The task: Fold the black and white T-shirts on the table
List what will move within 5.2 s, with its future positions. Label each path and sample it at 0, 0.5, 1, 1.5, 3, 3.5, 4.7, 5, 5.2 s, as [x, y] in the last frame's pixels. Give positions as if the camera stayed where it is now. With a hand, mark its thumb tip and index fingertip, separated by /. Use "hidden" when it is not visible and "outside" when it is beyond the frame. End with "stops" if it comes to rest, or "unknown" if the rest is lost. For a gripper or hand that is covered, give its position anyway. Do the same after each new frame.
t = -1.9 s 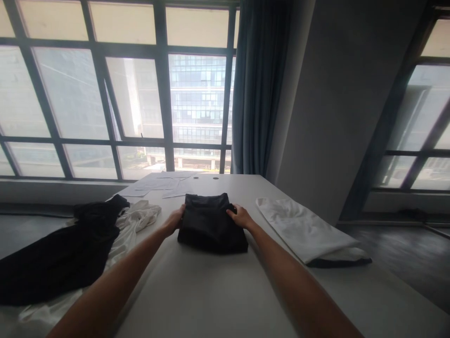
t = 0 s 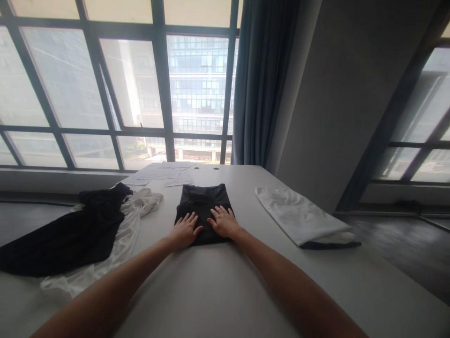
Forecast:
plain black T-shirt: [205, 212] [205, 212] [205, 212] [210, 215] [208, 238] [211, 232] [218, 232] stops
left hand: [201, 226]/[198, 215] [197, 222]/[193, 210] [193, 227]/[193, 213] [187, 241]/[190, 232] [210, 233]/[209, 223] [202, 226]/[194, 215] [196, 227]/[193, 216] stops
right hand: [209, 218]/[212, 210] [213, 218]/[220, 210] [224, 217]/[226, 210] [235, 238]/[232, 234] [210, 224]/[215, 214] [220, 221]/[231, 212] [234, 220]/[249, 214] [231, 209]/[237, 208] [235, 213]/[235, 204]

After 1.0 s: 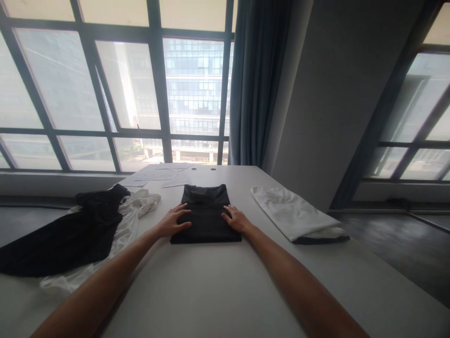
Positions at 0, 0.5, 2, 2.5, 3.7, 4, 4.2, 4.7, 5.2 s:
plain black T-shirt: [206, 214] [207, 212] [206, 235] [208, 229] [215, 229] [218, 230] [218, 230] [271, 189] [269, 199]
left hand: [191, 224]/[191, 211] [186, 238]/[188, 229] [207, 229]/[206, 220] [199, 223]/[192, 213] [194, 224]/[191, 215] [194, 225]/[192, 214] [195, 227]/[194, 215] [195, 228]/[194, 220] [195, 229]/[194, 221]
right hand: [221, 214]/[223, 208] [231, 234]/[228, 230] [207, 221]/[212, 211] [217, 218]/[227, 209] [231, 217]/[245, 211] [228, 206]/[233, 205] [231, 210]/[231, 202] [291, 182]/[296, 175] [284, 191]/[293, 183]

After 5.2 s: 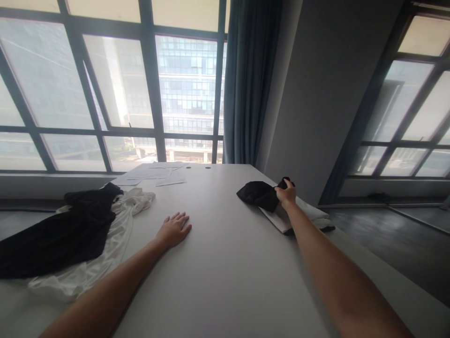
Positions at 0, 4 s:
plain black T-shirt: [262, 194] [249, 179]
folded white garment with dark edge: [306, 215] [301, 225]
right hand: [276, 187]/[284, 179] [325, 230]/[322, 228]

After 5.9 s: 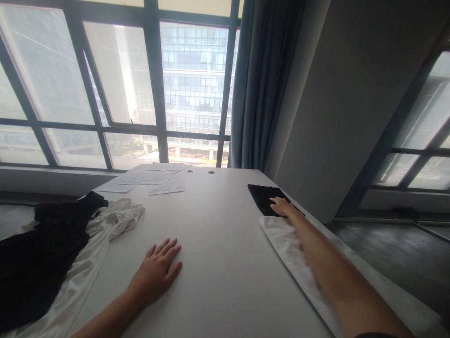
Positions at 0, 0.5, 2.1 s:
folded white garment with dark edge: [299, 258] [315, 271] [346, 282]
left hand: [179, 262]/[181, 247] [179, 263]/[181, 247] [136, 227]/[133, 227]
right hand: [268, 205]/[269, 199] [257, 209]/[261, 215] [220, 232]/[224, 229]

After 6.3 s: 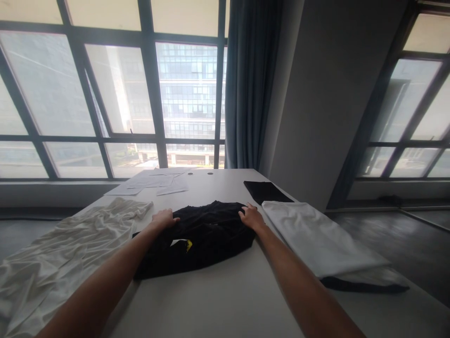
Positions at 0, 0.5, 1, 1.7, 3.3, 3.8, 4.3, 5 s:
black T-shirt with white lettering: [204, 235] [205, 244] [201, 212] [200, 221] [206, 234] [206, 236] [213, 250] [211, 241]
left hand: [179, 218]/[173, 213] [159, 236]/[165, 233] [170, 180]/[169, 171] [175, 223]/[178, 219] [179, 237]/[173, 246] [160, 273]/[168, 261] [170, 252]/[172, 252] [167, 202]/[162, 201]
right hand: [241, 211]/[243, 207] [246, 228]/[246, 226] unknown

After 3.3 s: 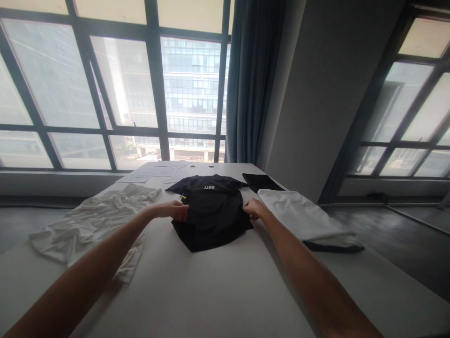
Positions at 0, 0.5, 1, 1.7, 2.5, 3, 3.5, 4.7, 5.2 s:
black T-shirt with white lettering: [211, 211] [211, 213] [216, 224] [213, 222] [212, 224] [209, 227] [212, 226] [219, 225] [222, 227]
left hand: [190, 210]/[184, 219] [176, 238]/[180, 230] [184, 221]/[183, 224] [174, 188]/[169, 188] [170, 186]/[167, 186] [172, 184]/[169, 185] [202, 173]/[200, 172] [200, 182]/[195, 178] [202, 191]/[198, 187]
right hand: [240, 209]/[242, 207] [235, 213]/[238, 210] [255, 215]/[261, 212] [242, 184]/[244, 182] [237, 182]/[238, 181] [224, 191]/[225, 189] [224, 191]/[225, 189] [241, 186]/[248, 185] [238, 182]/[243, 179]

